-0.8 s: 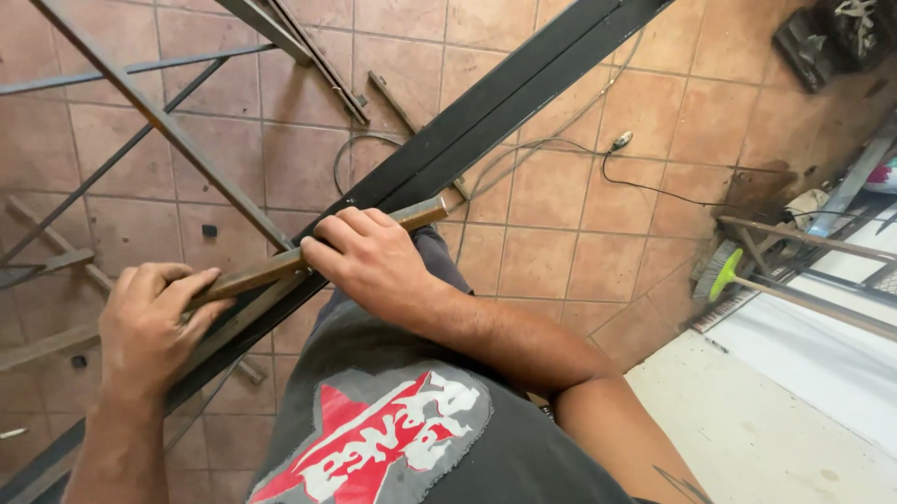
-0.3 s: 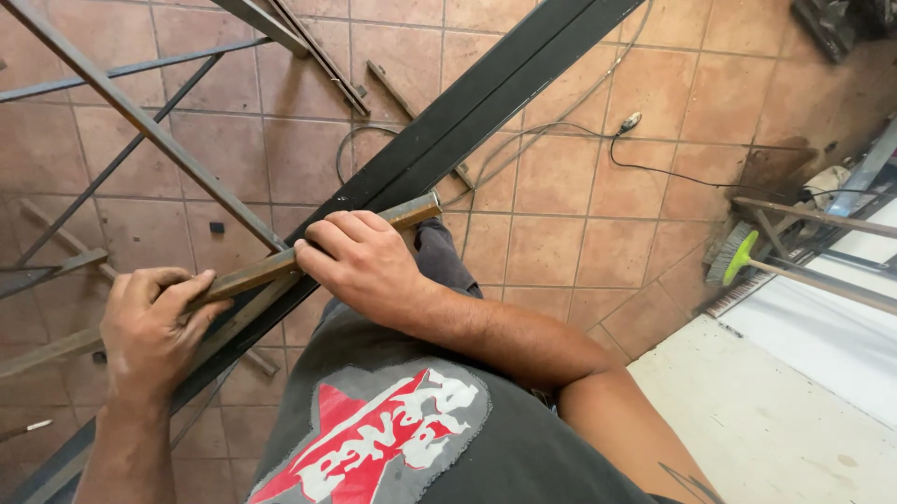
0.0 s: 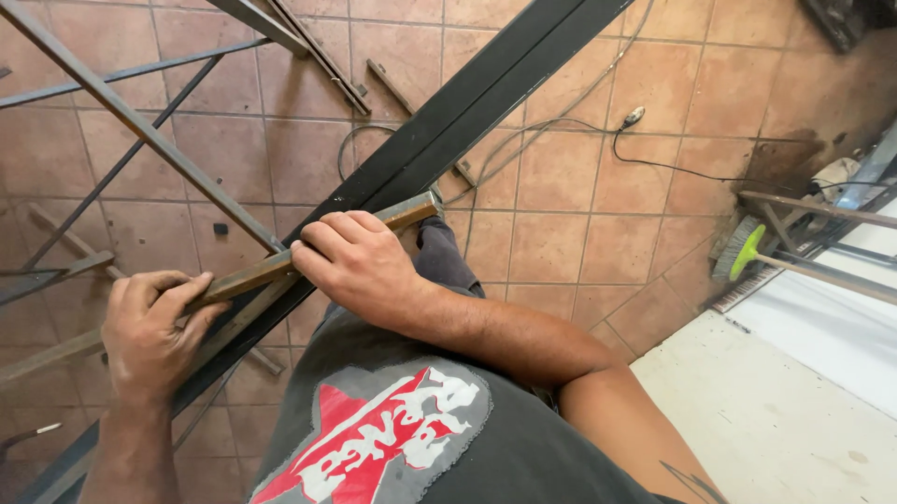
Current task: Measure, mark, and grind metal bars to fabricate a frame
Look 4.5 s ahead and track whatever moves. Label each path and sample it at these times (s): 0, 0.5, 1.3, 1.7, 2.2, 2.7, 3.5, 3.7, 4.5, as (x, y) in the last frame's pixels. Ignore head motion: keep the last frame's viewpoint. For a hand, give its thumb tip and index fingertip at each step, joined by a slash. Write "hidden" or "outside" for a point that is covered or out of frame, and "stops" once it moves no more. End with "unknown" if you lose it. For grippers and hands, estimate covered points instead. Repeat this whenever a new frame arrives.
long rusty square metal bar: (175, 305) (179, 306) (99, 345) (45, 371) outside outside (88, 297) (98, 276) (85, 253)
short square metal bar: (308, 253) (308, 256) (291, 263) (202, 299) (123, 391) outside (204, 295) (218, 284) (204, 294)
left hand: (222, 299)/(205, 276) (223, 300)/(207, 277) (251, 294)/(211, 272) (176, 352)/(169, 344) (92, 374)/(40, 360) (13, 502)/(9, 494) (183, 284)/(191, 297) (190, 267)/(202, 276) (168, 267)/(185, 269)
right hand: (304, 242)/(305, 251) (307, 240)/(310, 255) outside outside unknown

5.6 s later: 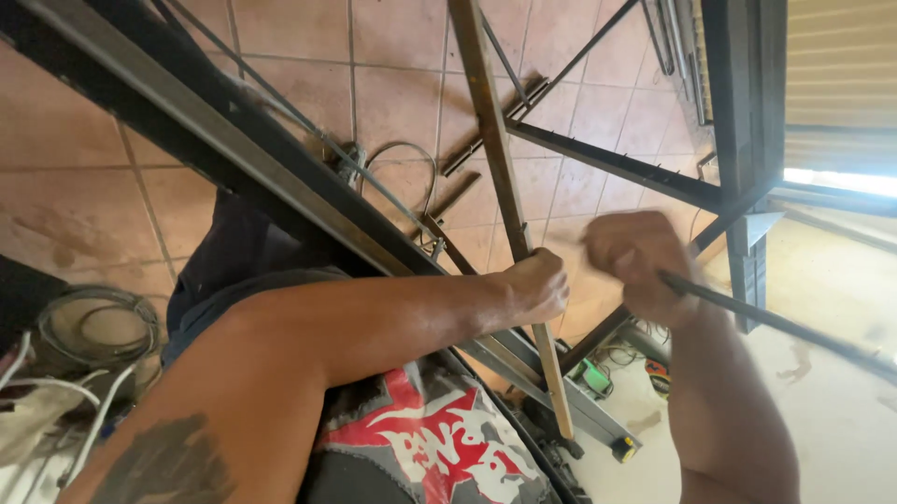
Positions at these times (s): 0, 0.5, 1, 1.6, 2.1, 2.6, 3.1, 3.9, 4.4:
long rusty square metal bar: (488, 112) (432, 108) (360, 95) (339, 85) (347, 100) (374, 51) (378, 79) stops
short square metal bar: (544, 336) (542, 331) (544, 330) (547, 331) (558, 346) (568, 375) (681, 463) (680, 379) (678, 388)
thin pointed metal rod: (694, 290) (691, 171) (671, 156) (675, 167) (695, 222) (710, 478) outside (568, 485) (622, 455)
left hand: (532, 283)/(522, 287) (527, 286)/(521, 295) (521, 289)/(515, 296) (520, 287)/(512, 294) (531, 298)/(527, 299) (548, 346)/(544, 344) (550, 402)/(554, 376) (649, 382)/(644, 368) (643, 413)/(632, 392)
right hand: (628, 248)/(625, 288) (696, 148)/(651, 199) (652, 137)/(625, 184) (689, 143)/(634, 186) (724, 195)/(666, 233) (765, 480)/(689, 454) outside (557, 500)/(556, 488) (608, 470)/(612, 456)

